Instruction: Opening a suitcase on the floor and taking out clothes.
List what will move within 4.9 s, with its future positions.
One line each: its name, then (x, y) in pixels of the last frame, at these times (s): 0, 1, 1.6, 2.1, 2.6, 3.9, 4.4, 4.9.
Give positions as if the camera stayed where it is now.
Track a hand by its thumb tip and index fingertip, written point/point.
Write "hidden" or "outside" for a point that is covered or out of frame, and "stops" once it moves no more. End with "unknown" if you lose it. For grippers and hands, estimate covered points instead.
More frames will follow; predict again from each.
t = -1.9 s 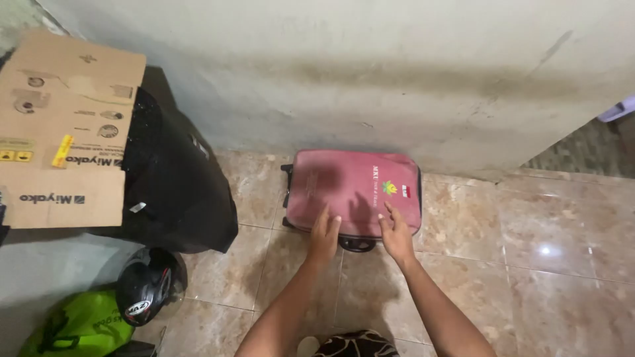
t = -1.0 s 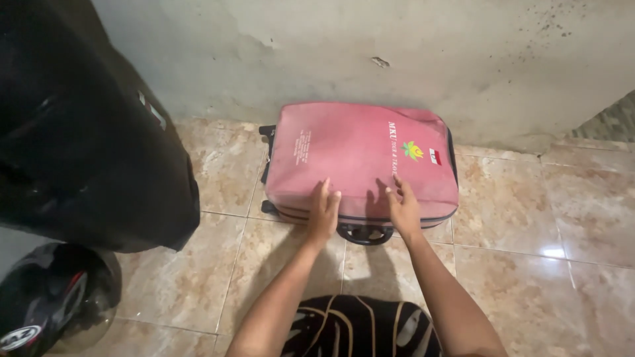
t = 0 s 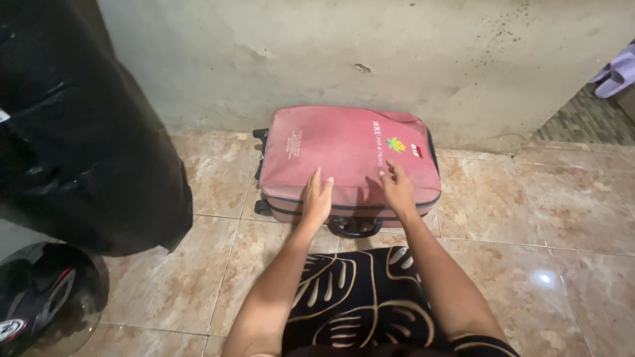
pink suitcase: (348, 165) (348, 165) (348, 165) (348, 165) (359, 157) (358, 157) (359, 157) (352, 155)
left hand: (331, 179)/(318, 167) (290, 163)/(280, 156) (284, 171)/(280, 163) (276, 170)/(273, 159) (274, 168)/(274, 159) (267, 180)/(268, 182) (269, 199)/(268, 200) (266, 200)/(268, 203)
right hand: (381, 173)/(388, 159) (321, 158)/(323, 149) (298, 159)/(299, 145) (297, 157)/(298, 145) (296, 157)/(297, 146) (299, 163)/(299, 154) (295, 163)/(296, 153) (291, 168)/(290, 161)

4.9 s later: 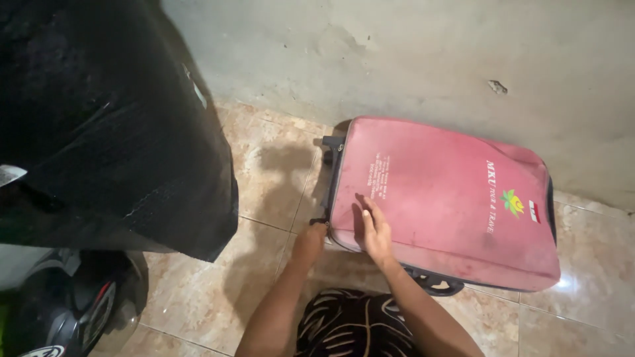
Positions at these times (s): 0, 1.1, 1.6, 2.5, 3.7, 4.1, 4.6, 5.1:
pink suitcase: (442, 201) (438, 200) (441, 202) (441, 203) (445, 209) (452, 213) (456, 212) (456, 209)
left hand: (323, 229)/(324, 231) (338, 247)/(338, 245) (350, 255)/(349, 255) (370, 263)/(369, 265) (371, 267)/(370, 265) (371, 275)/(371, 271) (377, 279)/(374, 274) (377, 278)/(374, 275)
right hand: (366, 211)/(365, 199) (368, 210)/(365, 199) (382, 222)/(379, 209) (406, 238)/(403, 224) (428, 244)/(428, 230) (436, 250)/(432, 236) (438, 260)/(438, 243) (438, 258)/(439, 242)

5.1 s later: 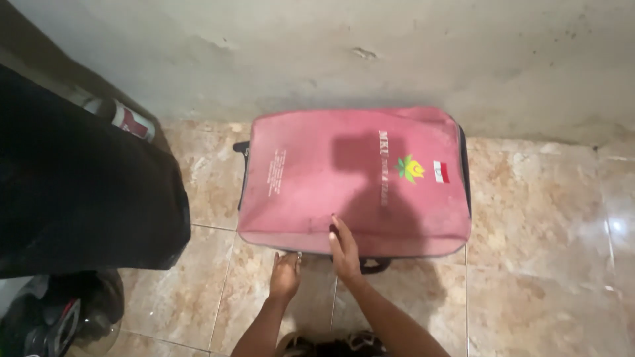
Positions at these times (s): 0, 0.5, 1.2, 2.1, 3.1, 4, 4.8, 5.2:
pink suitcase: (354, 182) (342, 188) (337, 186) (335, 190) (331, 193) (339, 191) stops
left hand: (300, 263)/(299, 260) (302, 260)/(299, 260) (294, 255)/(293, 252) (320, 256)/(322, 257) (338, 262)/(337, 264) (326, 255)/(331, 238) (329, 257)/(331, 240) (332, 259)/(333, 241)
right hand: (332, 235)/(334, 219) (335, 229)/(332, 217) (337, 233)/(337, 220) (345, 235)/(341, 222) (359, 240)/(354, 226) (333, 258)/(343, 264) (339, 260)/(343, 261) (378, 264)/(382, 262)

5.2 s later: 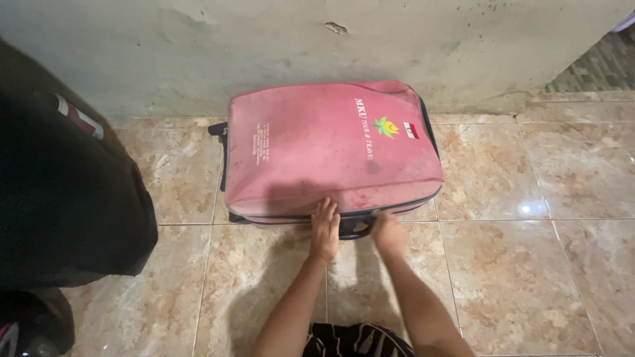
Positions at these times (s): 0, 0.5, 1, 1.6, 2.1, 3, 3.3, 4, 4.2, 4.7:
left hand: (337, 216)/(334, 203) (364, 218)/(356, 200) (384, 220)/(376, 202) (400, 219)/(393, 201) (422, 212)/(418, 194) (433, 208)/(426, 189) (438, 207)/(432, 185) (437, 180)/(425, 164) (435, 185)/(425, 168) (433, 162)/(421, 143)
right hand: (378, 219)/(380, 218) (388, 212)/(392, 212) (390, 212)/(392, 214) (419, 205)/(418, 208) (414, 207)/(416, 208) (434, 195)/(434, 193) (443, 180)/(442, 180) (449, 182)/(444, 181) (449, 184)/(444, 183) (443, 163)/(440, 162)

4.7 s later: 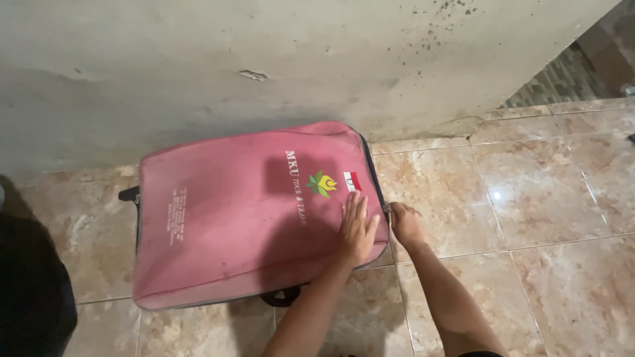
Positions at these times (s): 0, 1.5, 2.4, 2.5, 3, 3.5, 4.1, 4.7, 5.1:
left hand: (378, 217)/(364, 195) (376, 198)/(362, 179) (374, 199)/(359, 181) (374, 199)/(360, 181) (370, 201)/(356, 184) (359, 197)/(348, 180) (356, 183)/(346, 166) (356, 165)/(344, 150) (348, 136)/(336, 125)
right hand: (393, 209)/(391, 207) (383, 189)/(382, 186) (378, 170)/(377, 170) (376, 174)/(374, 173) (378, 183)/(376, 182) (383, 185)/(381, 185) (377, 178)/(377, 175) (373, 167)/(373, 167) (370, 172)/(369, 170)

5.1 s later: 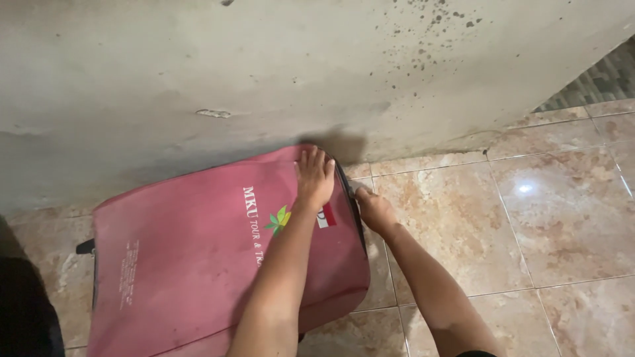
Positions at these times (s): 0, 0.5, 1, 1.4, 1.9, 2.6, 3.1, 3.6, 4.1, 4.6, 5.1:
pink suitcase: (228, 260) (225, 247) (232, 249) (231, 252) (237, 254) (232, 251) stops
left hand: (332, 161)/(320, 147) (333, 153)/(325, 142) (326, 159)/(325, 150) (324, 158)/(319, 149) (309, 153)/(306, 151) (292, 165)/(283, 154) (287, 203)/(276, 188) (268, 242)/(256, 225) (253, 305)/(239, 279) (241, 338)/(236, 304) (227, 334)/(233, 304)
right hand: (360, 199)/(359, 196) (362, 201)/(360, 198) (355, 170)/(353, 165) (342, 158)/(342, 158) (340, 148)/(340, 147) (340, 167)/(346, 156) (357, 196)/(362, 186) (348, 229)/(358, 216) (329, 268)/(342, 254) (286, 320)/(292, 285) (296, 302)/(281, 275)

